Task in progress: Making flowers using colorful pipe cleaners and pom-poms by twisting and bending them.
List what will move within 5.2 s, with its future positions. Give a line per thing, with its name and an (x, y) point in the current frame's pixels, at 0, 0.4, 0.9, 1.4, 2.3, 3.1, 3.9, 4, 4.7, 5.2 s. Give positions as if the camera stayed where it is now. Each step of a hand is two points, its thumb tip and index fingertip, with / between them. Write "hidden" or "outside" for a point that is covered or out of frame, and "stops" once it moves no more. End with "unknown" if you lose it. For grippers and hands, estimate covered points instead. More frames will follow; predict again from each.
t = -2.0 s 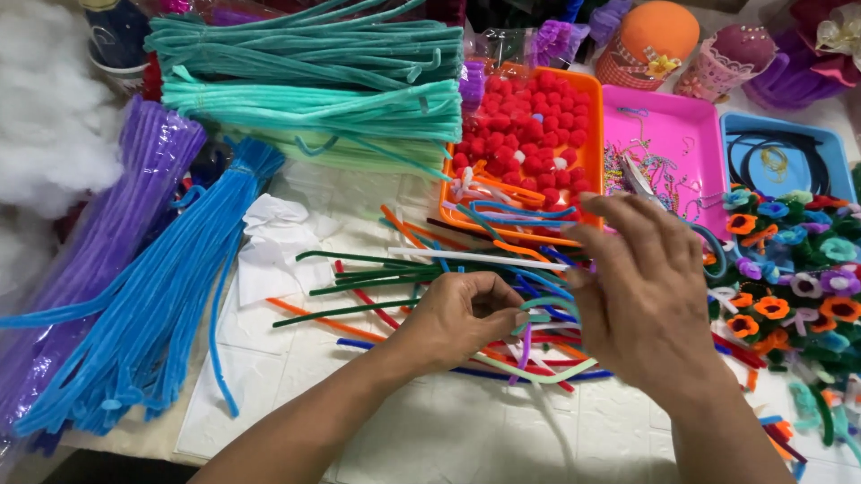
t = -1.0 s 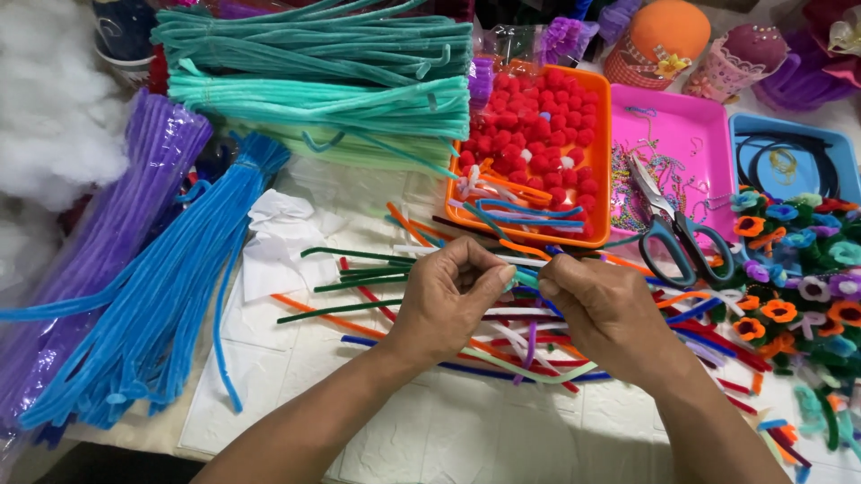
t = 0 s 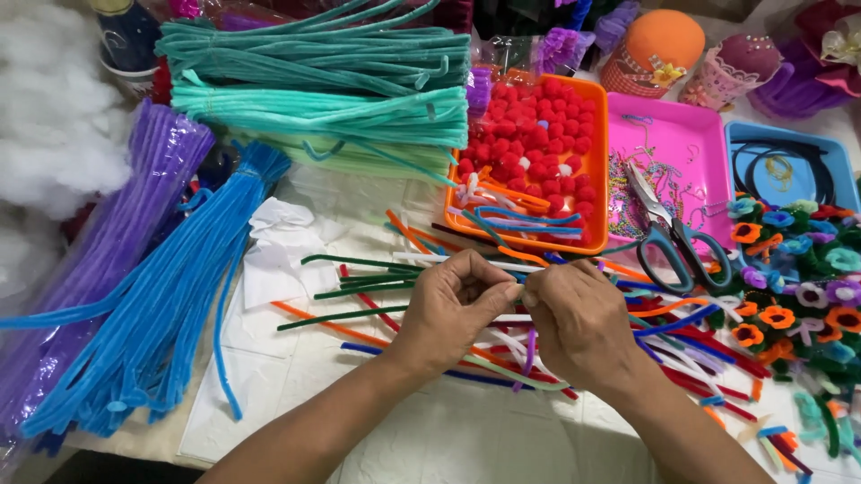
mint green pipe cleaner flower: (519, 290) (513, 282) (512, 279) (512, 279) (517, 269) (525, 287) (581, 255) (579, 258) (560, 260) (562, 254)
left hand: (516, 291)/(507, 287) (524, 301)/(512, 249) (513, 284)/(517, 260) (510, 283)/(522, 258) (511, 273)/(514, 261) (520, 294)/(537, 264) (559, 265)/(568, 251) (557, 264)/(566, 253) (557, 260)/(560, 258) (561, 276)/(564, 250)
right hand: (527, 285)/(524, 296) (528, 289)/(519, 294) (533, 274)/(525, 272) (533, 274)/(529, 280) (534, 260)/(522, 268) (549, 277)/(538, 286) (603, 261)/(599, 251) (599, 265)/(598, 254) (577, 269)/(579, 255) (582, 261)/(575, 277)

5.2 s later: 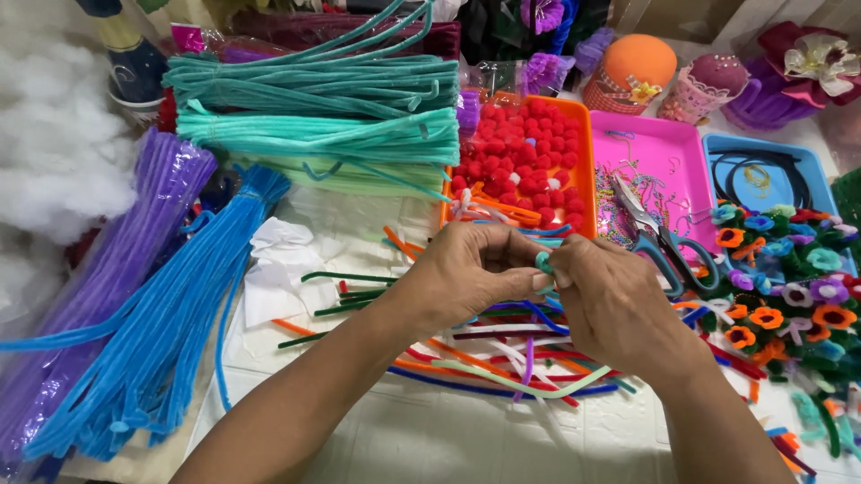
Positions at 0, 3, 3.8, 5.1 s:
mint green pipe cleaner flower: (543, 263) (549, 242) (542, 243) hidden
left hand: (544, 284)/(546, 260) (539, 248)/(551, 227) (531, 249)/(535, 237) (542, 275)/(541, 267)
right hand: (562, 268)/(556, 284) (793, 321)/(783, 333) (572, 260)/(563, 243) (566, 276)/(567, 282)

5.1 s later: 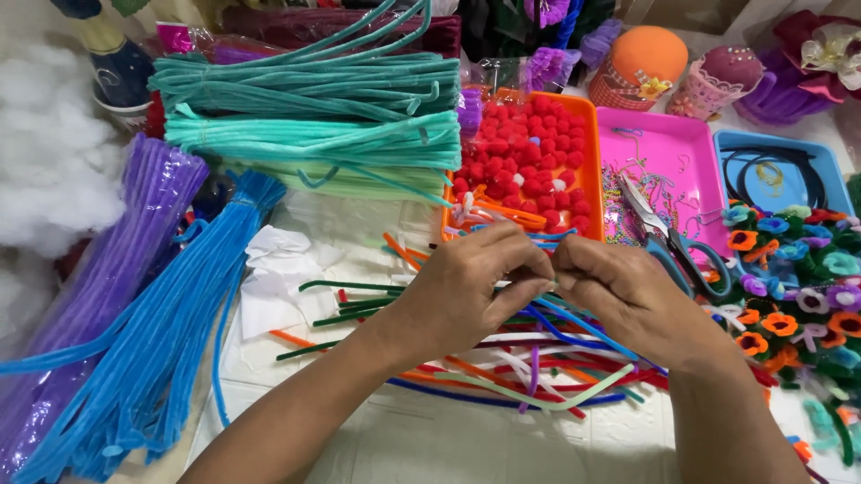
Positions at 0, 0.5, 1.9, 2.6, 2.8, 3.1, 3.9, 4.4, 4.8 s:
mint green pipe cleaner flower: hidden (535, 255) (532, 267) (532, 283) (534, 272) (530, 257) (546, 277) (545, 283) (556, 301)
left hand: (541, 285)/(540, 277) (533, 236)/(529, 252) (527, 250)/(531, 251) (530, 272)/(530, 266) (529, 259)/(523, 259) (524, 241)/(517, 254) (544, 258)/(549, 256) (540, 262)/(549, 261) (551, 284)/(559, 282)
right hand: (568, 284)/(568, 289) (555, 249)/(544, 263) (556, 262)/(537, 280) (551, 265)/(543, 279) (558, 259)/(544, 269) (541, 260)/(534, 264) (564, 274)/(557, 288) (573, 282)/(542, 307) (561, 285)/(547, 309)

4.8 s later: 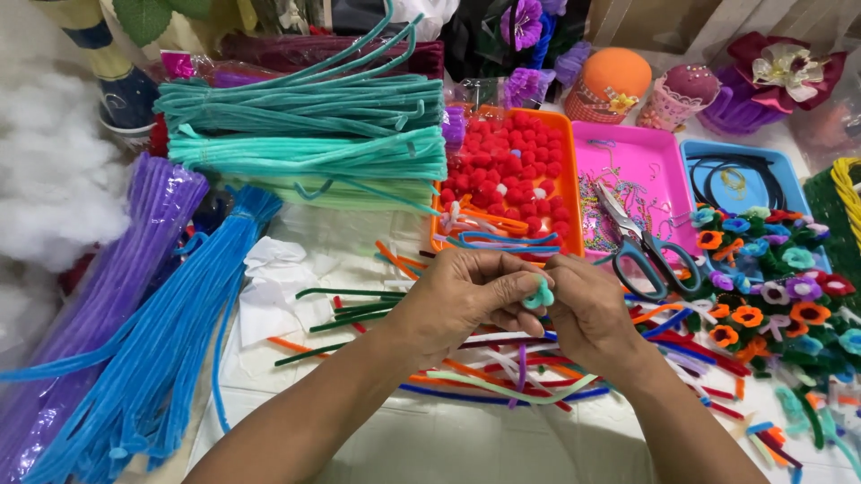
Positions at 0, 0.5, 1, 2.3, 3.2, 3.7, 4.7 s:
mint green pipe cleaner flower: (538, 294) (530, 267) (541, 270) (552, 288) (512, 293) (488, 297) (488, 297)
blue pipe cleaner flower: hidden hidden hidden (448, 321) (493, 299) (482, 306) (468, 296)
left hand: (533, 280)/(541, 279) (521, 274)/(529, 255) (524, 291)/(534, 252) (438, 313)/(455, 314) (487, 314)/(493, 299) (474, 311)/(487, 296) (459, 288)/(467, 283)
right hand: (542, 281)/(531, 305) (558, 284)/(525, 256) (557, 268)/(547, 286) (583, 286)/(580, 304) (524, 294)/(521, 294) (505, 304)/(500, 308) (478, 303)/(475, 294)

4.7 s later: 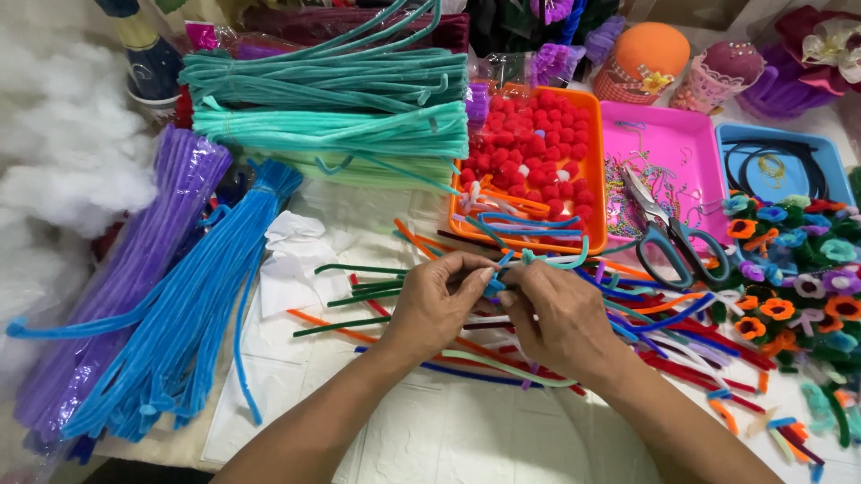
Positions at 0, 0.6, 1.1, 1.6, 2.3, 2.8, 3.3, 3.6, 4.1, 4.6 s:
mint green pipe cleaner flower: (530, 258) (530, 258) (530, 258) (530, 258) (530, 258) (530, 258) (530, 258) (530, 258) (530, 288) (528, 281)
blue pipe cleaner flower: (495, 282) (481, 283) (482, 299) (486, 306) (487, 311) (484, 309) (486, 309) (484, 323) (493, 315) (492, 307)
white and orange pipe cleaner flower: (487, 194) (487, 194) (517, 177) (501, 195) stops
lilac pipe cleaner: hidden hidden hidden hidden hidden (526, 242) (544, 253) (535, 276) (522, 334) (522, 334)
left hand: (486, 274)/(494, 269) (478, 269)/(486, 257) (480, 290)/(476, 262) (480, 297)/(483, 274) (481, 303)/(481, 278) (480, 300)/(480, 277) (483, 300)/(486, 270) (485, 308)/(495, 299) stops
right hand: (505, 290)/(502, 281) (515, 205)/(513, 191) (533, 194)/(538, 191) (519, 210)/(527, 200) (542, 236)/(546, 235) (549, 256)/(546, 242) (569, 274)/(564, 257) (564, 304)/(559, 289) (556, 297)/(557, 284) (553, 293)/(542, 279)

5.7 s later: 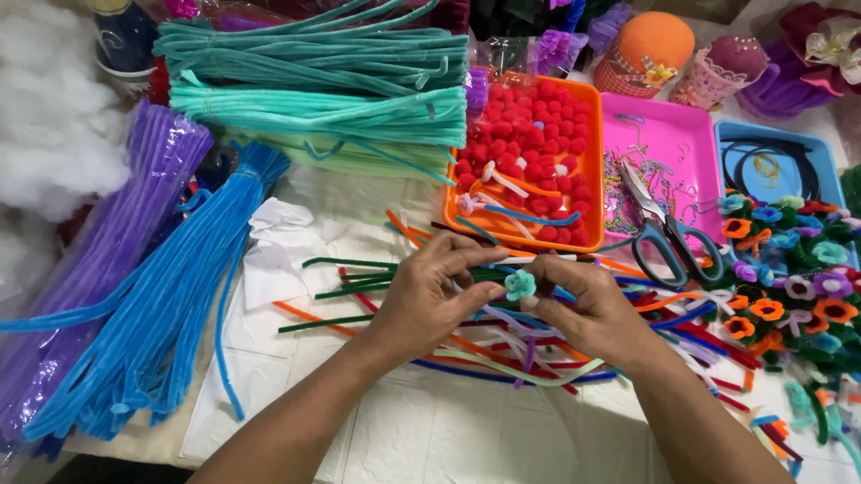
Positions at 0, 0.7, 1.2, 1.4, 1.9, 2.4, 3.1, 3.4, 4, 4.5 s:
mint green pipe cleaner flower: (519, 285) (496, 266) (448, 232) (454, 236) (469, 248) (495, 268) (489, 273) (489, 302) (479, 331) (478, 330)
blue pipe cleaner: hidden hidden hidden hidden (587, 271) (553, 286) (518, 283) (504, 278) (514, 299) (503, 295)
left hand: (500, 287)/(507, 249) (492, 277)/(497, 259) (444, 239)/(445, 231) (446, 252)/(453, 237) (462, 251)/(458, 236) (486, 286)/(484, 265) (496, 293)/(500, 283) (482, 285)/(492, 272) (497, 295)/(509, 286) (490, 279)/(492, 281)
right hand: (526, 300)/(520, 297) (516, 286)/(503, 291) (502, 322)/(510, 315) (502, 324)/(507, 318) (536, 317)/(542, 311) (588, 290)/(585, 281) (546, 294)/(545, 286) (526, 305)/(525, 306) (536, 307)/(516, 330) (516, 292)/(507, 308)

